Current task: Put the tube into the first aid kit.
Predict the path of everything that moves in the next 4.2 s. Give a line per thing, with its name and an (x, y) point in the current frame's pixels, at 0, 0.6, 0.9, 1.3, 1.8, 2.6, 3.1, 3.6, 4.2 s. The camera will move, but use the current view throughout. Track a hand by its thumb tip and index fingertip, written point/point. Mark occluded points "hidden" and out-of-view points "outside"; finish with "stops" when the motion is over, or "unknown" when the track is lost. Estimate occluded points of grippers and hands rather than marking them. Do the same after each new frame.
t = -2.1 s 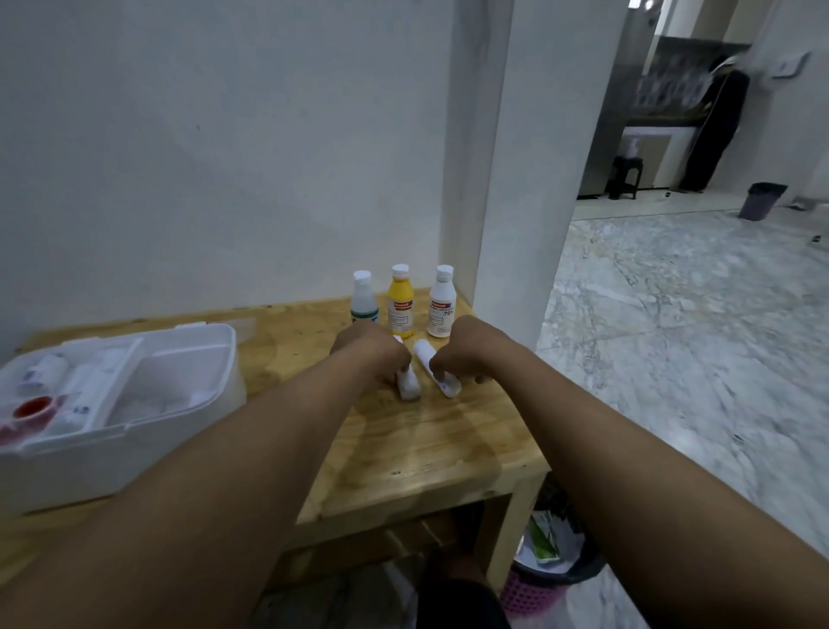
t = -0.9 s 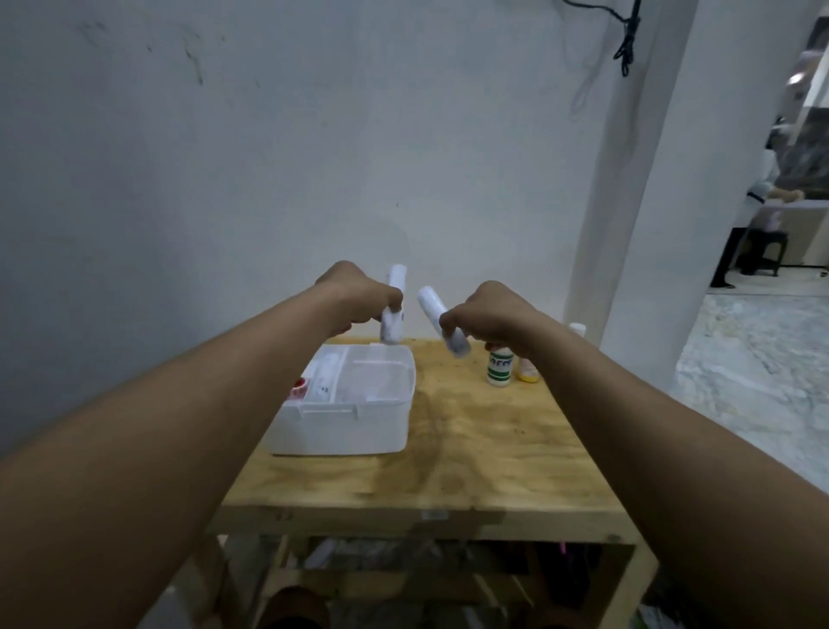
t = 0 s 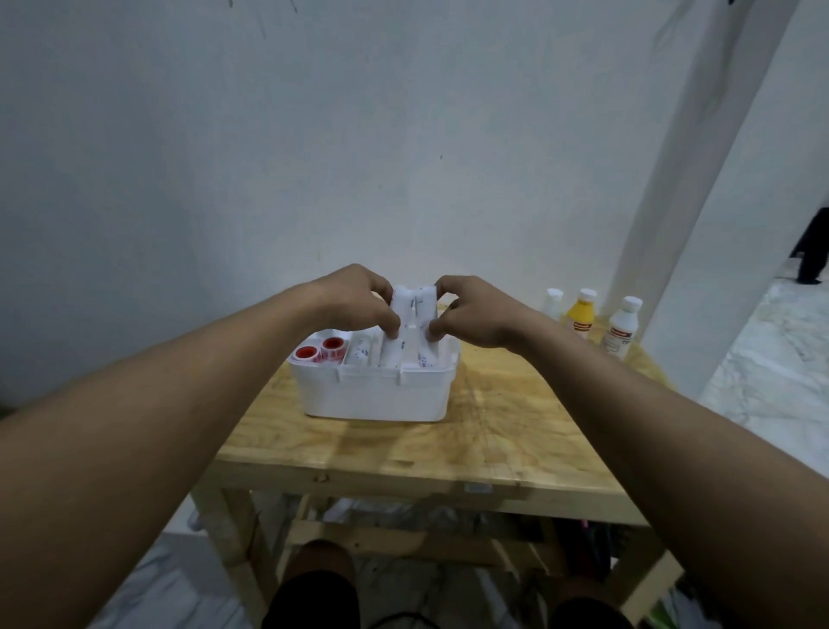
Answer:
white wrapped tube: (398, 324) (395, 344) (403, 355) (401, 361) stops
white wrapped tube: (426, 324) (429, 347) (431, 354) (427, 359) stops
left hand: (399, 329)/(401, 315) (396, 356)/(400, 334) (403, 358)/(396, 353) (400, 361)/(407, 344) (389, 357)/(400, 348) (397, 355)/(403, 345) (393, 356)/(393, 344) (391, 351)/(400, 345) (390, 345)/(406, 340)
right hand: (430, 331)/(424, 311) (433, 348)/(426, 336) (436, 356)/(425, 342) (431, 357)/(425, 351) (438, 353)/(427, 362) (429, 342)/(422, 355) (434, 341)/(428, 359) (428, 342)/(425, 359) (424, 338)/(423, 353)

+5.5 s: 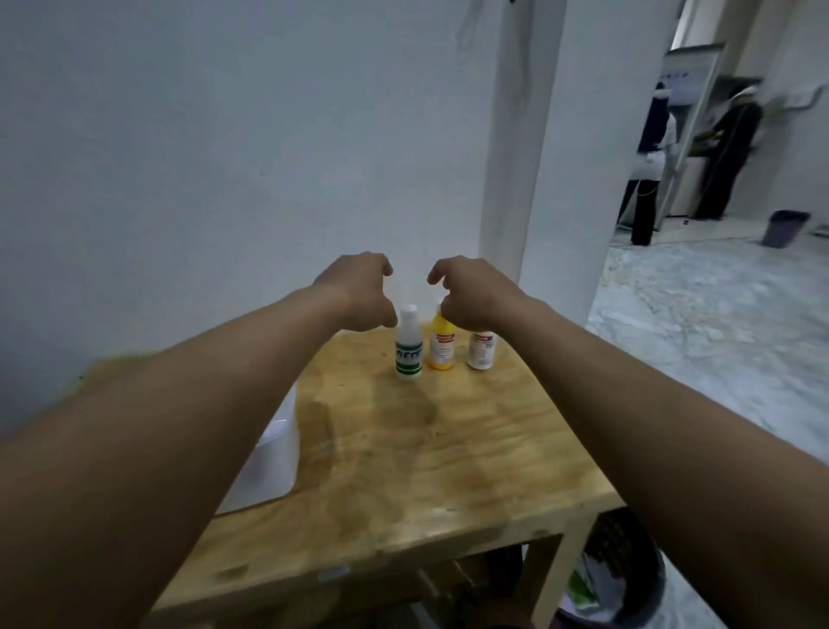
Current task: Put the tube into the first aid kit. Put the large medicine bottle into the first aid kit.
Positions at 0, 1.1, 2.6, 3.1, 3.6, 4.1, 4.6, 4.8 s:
clear bottle with green label: (409, 345) (385, 314) (212, 376) (217, 397) stops
yellow medicine bottle: (443, 340) (429, 319) (253, 372) (262, 386) (265, 390) (267, 392) (261, 393) (260, 393)
left hand: (396, 320)/(389, 268) (398, 292)/(379, 280) (229, 341)/(205, 325) (239, 359)/(212, 341) (242, 350)/(212, 338) (244, 363)/(216, 344) (236, 372)/(209, 349) (224, 357)/(210, 349)
right hand: (447, 301)/(430, 276) (428, 290)/(432, 284) (243, 349)/(256, 330) (256, 366)/(265, 347) (261, 374)/(271, 354) (265, 373)/(273, 350) (257, 371)/(268, 349) (254, 369)/(265, 341)

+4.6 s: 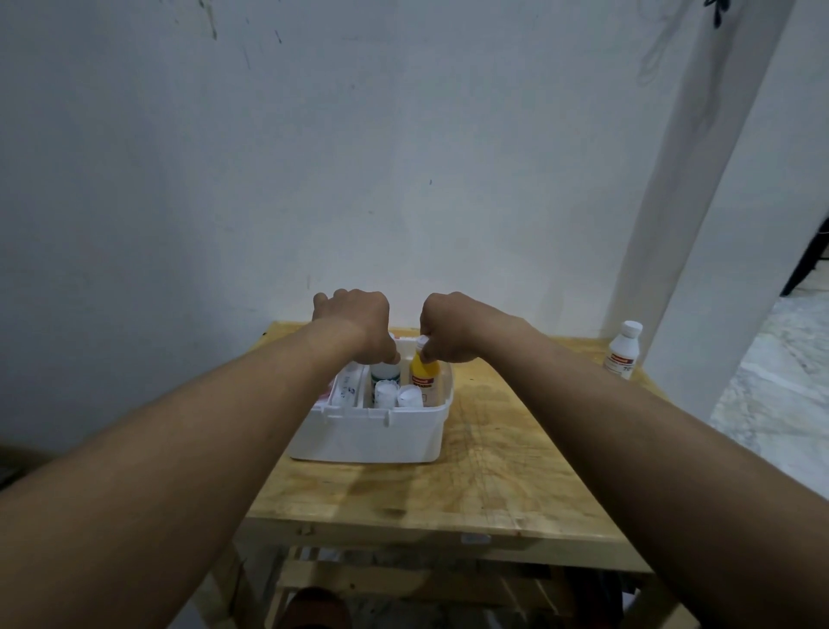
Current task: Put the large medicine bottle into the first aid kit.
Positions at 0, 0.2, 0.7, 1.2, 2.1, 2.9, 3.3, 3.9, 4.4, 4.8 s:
white bottle with red label: (622, 353) (622, 353) (622, 353) (622, 353) (570, 344) (420, 342) (404, 366) (402, 377) stops
left hand: (400, 349)/(378, 327) (395, 334)/(381, 327) (418, 312)/(412, 299) (389, 331)/(373, 338) (357, 368)/(343, 387) (358, 381)/(356, 356) (360, 379)/(353, 358) (360, 381)/(351, 361) (341, 337)/(349, 326) (305, 324)/(295, 348)
right hand: (419, 351)/(427, 335) (418, 349)/(426, 327) (515, 306)/(504, 300) (615, 341)/(618, 304) (565, 331)/(576, 319) (418, 322)/(423, 307) (405, 357)/(407, 343) (411, 367)/(408, 359) (446, 315)/(428, 323) (435, 323)/(445, 345)

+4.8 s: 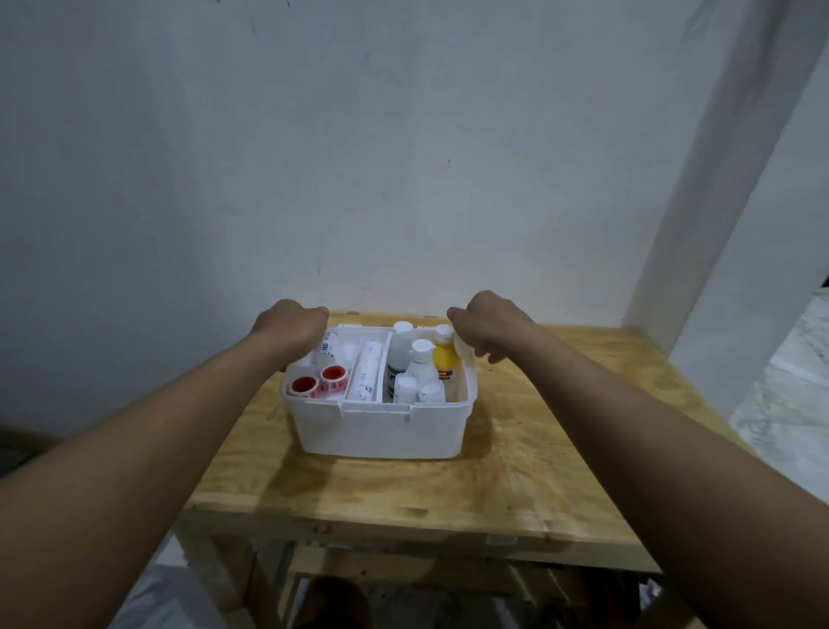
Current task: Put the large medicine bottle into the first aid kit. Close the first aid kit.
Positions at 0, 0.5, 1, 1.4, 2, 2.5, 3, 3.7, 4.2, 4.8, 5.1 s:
yellow medicine bottle: (444, 358) (444, 358) (444, 358) (444, 358) (444, 358) (444, 358) (444, 358) (444, 358) (444, 358) (494, 321) (511, 296)
plastic first aid kit with hinged clear lid: (381, 399) (382, 400) (381, 402) (380, 401) (380, 400) (390, 403) (390, 402) (386, 407) (389, 401) (431, 344) (462, 315)
left hand: (318, 312)/(308, 338) (325, 332)/(329, 345) (313, 295)/(334, 323) (302, 260)/(324, 303) (332, 313)/(327, 310) (395, 387)/(370, 313) (377, 434)/(370, 317) (379, 432)/(364, 323) (367, 434)/(335, 313) (409, 373)/(373, 282) (446, 337)/(408, 263)
right hand: (455, 312)/(466, 335) (468, 330)/(463, 331) (464, 281)/(453, 305) (490, 258)/(457, 293) (430, 330)/(443, 308) (443, 332)/(465, 306) (444, 334)/(466, 307) (410, 424)/(439, 334) (425, 439)/(461, 331) (480, 377)/(504, 287) (497, 343)/(512, 293)

